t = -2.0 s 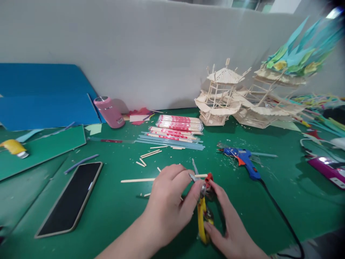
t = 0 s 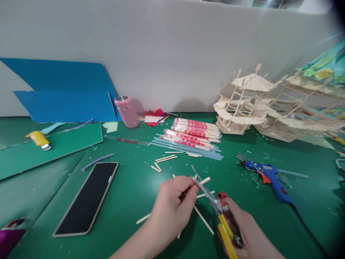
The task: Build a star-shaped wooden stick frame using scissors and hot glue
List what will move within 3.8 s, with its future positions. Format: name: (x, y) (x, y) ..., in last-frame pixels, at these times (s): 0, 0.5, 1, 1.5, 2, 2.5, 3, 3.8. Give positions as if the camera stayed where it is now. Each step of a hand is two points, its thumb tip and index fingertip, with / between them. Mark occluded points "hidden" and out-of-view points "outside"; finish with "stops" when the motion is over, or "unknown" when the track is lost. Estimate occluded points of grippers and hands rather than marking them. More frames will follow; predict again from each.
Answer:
long wooden stick: (147, 217) (145, 215) (142, 219) (204, 182) stops
right hand: (219, 236)/(215, 214) (218, 235)/(214, 215) (219, 233)/(215, 213) (218, 229)/(216, 216) (218, 233)/(216, 213) (217, 235)/(216, 217) (220, 236)/(216, 214) (218, 231)/(216, 208)

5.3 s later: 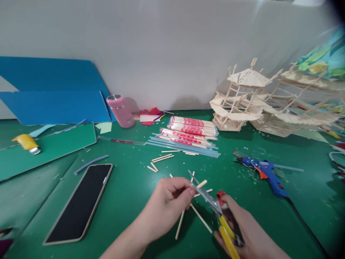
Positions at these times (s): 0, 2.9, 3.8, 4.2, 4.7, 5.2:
scissors with yellow and red handles: (219, 212) (241, 215) (240, 191) (240, 189) (251, 200) (251, 200)
long wooden stick: (202, 184) (150, 213) (145, 203) (144, 205) (136, 192) (137, 191)
short cut wooden stick piece: hidden (216, 178) (196, 171) stops
left hand: (197, 189)/(200, 202) (194, 192)/(199, 191) (185, 188)/(190, 185) (182, 191)/(187, 187) (168, 181)/(171, 183) (171, 182)/(172, 180)
right hand: (217, 231)/(214, 208) (233, 226)/(230, 213) (238, 202)/(243, 189) (240, 200)/(246, 187) (214, 176)/(208, 169) (202, 171)/(202, 175)

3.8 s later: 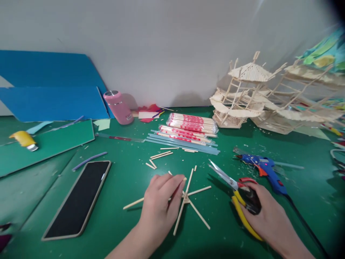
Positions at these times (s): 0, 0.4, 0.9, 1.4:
scissors with yellow and red handles: (238, 189) (238, 186) (250, 197) (250, 197)
long wooden stick: (141, 201) (141, 202) (134, 189) (135, 188)
left hand: (182, 185)/(188, 182) (180, 188)/(185, 184) (166, 178)/(169, 180) (169, 179)/(171, 177)
right hand: (236, 199)/(242, 186) (238, 196)/(244, 184) (213, 173)/(207, 166) (200, 169)/(201, 172)

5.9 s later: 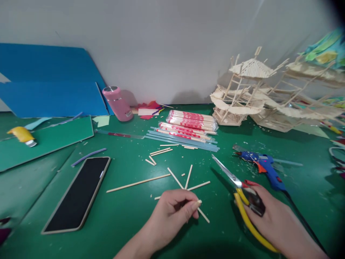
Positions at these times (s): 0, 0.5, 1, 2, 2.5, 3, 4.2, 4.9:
scissors with yellow and red handles: (241, 187) (242, 182) (240, 178) stops
short cut wooden stick piece: (199, 202) (197, 197) (180, 181) (188, 203) (187, 201) (187, 200) stops
left hand: (200, 202)/(201, 214) (199, 196)/(200, 208) (182, 186)/(183, 194) (183, 202)/(187, 205) (181, 201)/(183, 208) (183, 199)/(185, 207) stops
right hand: (241, 202)/(242, 189) (246, 198)/(250, 186) (252, 194)/(253, 182) (196, 203)/(193, 205) (194, 201)/(191, 203) (193, 199)/(193, 206) stops

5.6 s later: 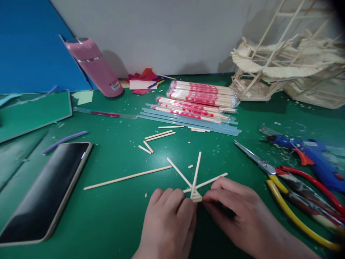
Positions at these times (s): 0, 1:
left hand: (189, 203)/(190, 217) (190, 202)/(195, 211)
right hand: (210, 202)/(209, 215) (209, 202)/(204, 209)

